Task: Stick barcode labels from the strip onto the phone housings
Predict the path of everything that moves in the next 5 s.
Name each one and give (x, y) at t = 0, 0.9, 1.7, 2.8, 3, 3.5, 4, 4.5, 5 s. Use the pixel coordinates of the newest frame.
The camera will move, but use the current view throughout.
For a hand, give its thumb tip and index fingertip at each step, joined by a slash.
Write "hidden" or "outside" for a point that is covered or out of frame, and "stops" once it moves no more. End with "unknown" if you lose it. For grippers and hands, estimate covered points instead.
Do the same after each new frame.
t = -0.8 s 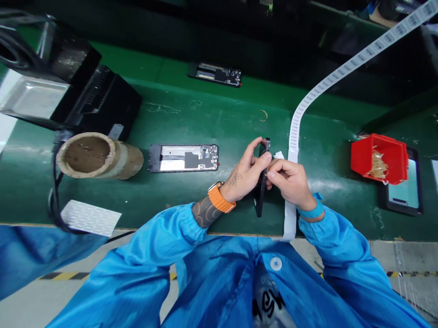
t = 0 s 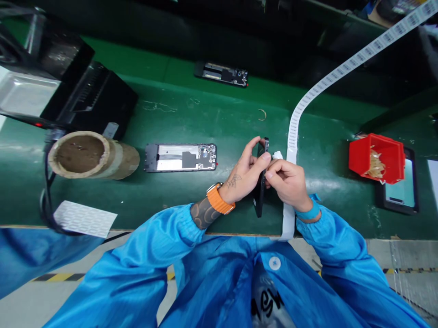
black phone housing: (262, 178) (256, 162) (267, 158) (273, 133) (273, 135) (276, 142) (277, 141) (253, 101) (267, 52)
left hand: (270, 154)/(263, 138) (258, 145)/(248, 129) (277, 186)/(259, 123) (261, 150)/(256, 131) (264, 150)/(257, 131) (267, 155)/(261, 136) (266, 156)/(261, 139) (259, 104)/(248, 99) unknown
right hand: (265, 172)/(270, 181) (267, 179)/(272, 181) (263, 185)/(272, 189) (286, 158)/(288, 153) (282, 159)/(284, 156) (283, 160)/(285, 159) (282, 160)/(280, 154) (316, 162)/(315, 154) (325, 154)/(325, 142)

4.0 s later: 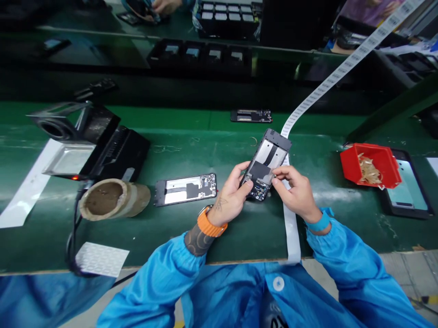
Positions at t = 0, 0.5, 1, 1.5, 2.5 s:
black phone housing: (266, 165) (242, 134) (250, 95) (256, 67) (256, 67)
left hand: (256, 181)/(253, 165) (246, 137)/(238, 133) unknown
right hand: (274, 180)/(271, 175) (306, 178)/(303, 171) (314, 169)/(311, 159) (298, 175)/(293, 171) (286, 166)/(282, 163)

